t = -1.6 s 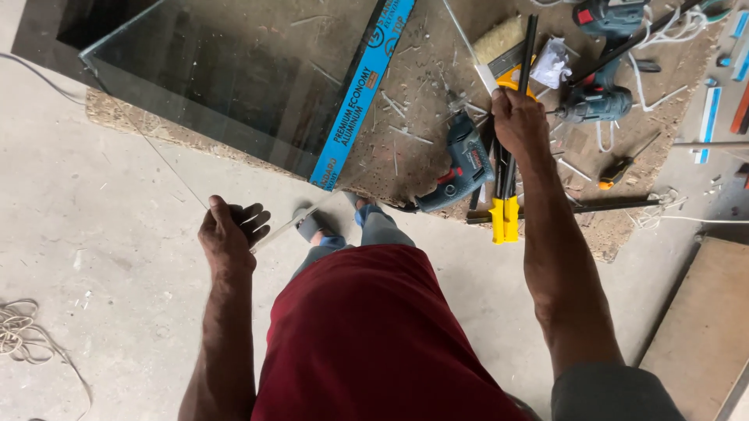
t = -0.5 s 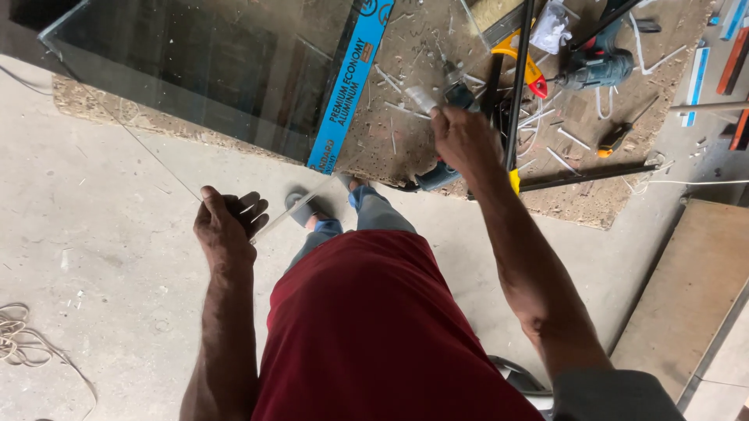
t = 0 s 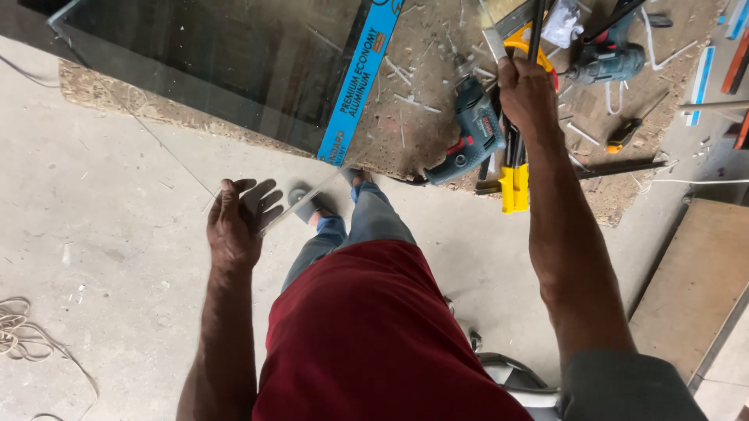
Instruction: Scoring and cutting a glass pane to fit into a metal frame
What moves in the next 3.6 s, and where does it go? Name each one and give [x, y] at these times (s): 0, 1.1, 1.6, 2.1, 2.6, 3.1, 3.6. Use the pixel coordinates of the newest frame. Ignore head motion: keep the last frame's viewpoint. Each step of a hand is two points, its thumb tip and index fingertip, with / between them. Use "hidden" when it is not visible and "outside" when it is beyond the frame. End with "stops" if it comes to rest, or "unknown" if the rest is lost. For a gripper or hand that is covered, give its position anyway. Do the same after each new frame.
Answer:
clear glass pane: [281, 68] [284, 69] [270, 76] [282, 89] [270, 113] [259, 136] [240, 160]
flat metal file with yellow handle: [499, 51] [506, 45] [496, 54] [460, 78] [418, 107] [367, 148] [321, 182]
left hand: [224, 181]/[251, 182] [210, 173]/[244, 172] [208, 170]/[243, 170] [209, 171]/[245, 170] [207, 173]/[245, 170] [207, 178]/[248, 169] [202, 184]/[249, 171]
right hand: [504, 61]/[505, 77] [511, 55]/[510, 74] [494, 61]/[493, 72] [464, 84]/[464, 96] [423, 114]/[427, 123] [370, 154]/[377, 162] [324, 192]/[335, 193]

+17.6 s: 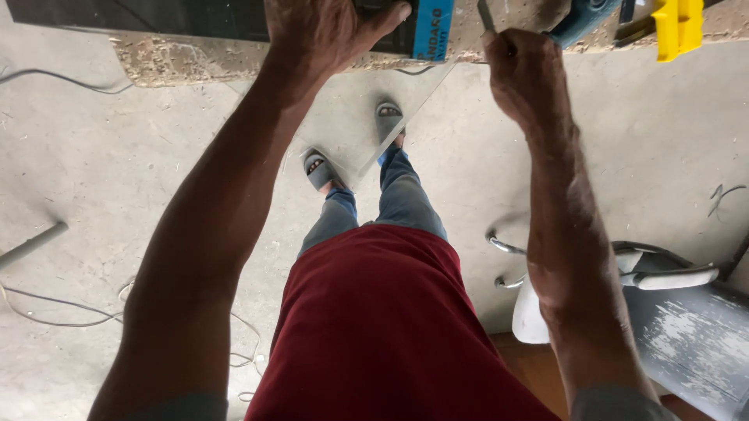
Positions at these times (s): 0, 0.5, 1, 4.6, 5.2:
flat metal file with yellow handle: [488, 23] hidden hidden outside outside
right hand: [490, 36]/[501, 67] outside unknown

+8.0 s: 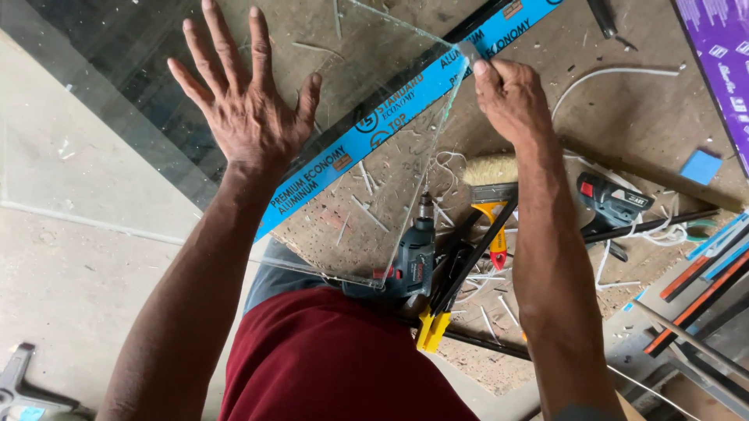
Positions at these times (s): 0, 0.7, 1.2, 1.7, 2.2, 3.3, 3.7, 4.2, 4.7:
clear glass pane: [211, 131] [211, 131] [211, 131] [211, 131] [211, 131] [228, 114] [214, 105] hidden hidden
flat metal file with yellow handle: [473, 56] [453, 81] [439, 121] [486, 47] [460, 59] [448, 155] [463, 156] outside outside
left hand: [321, 69]/[253, 5] [322, 68]/[253, 9] [323, 71]/[257, 18] [320, 68]/[248, 2] [321, 68]/[251, 5] outside outside unknown
right hand: [480, 60]/[485, 92] [465, 89]/[485, 115] [445, 135]/[467, 158] [496, 72]/[492, 66] [475, 93]/[479, 65] [422, 159]/[423, 174] [433, 162]/[431, 182] outside outside

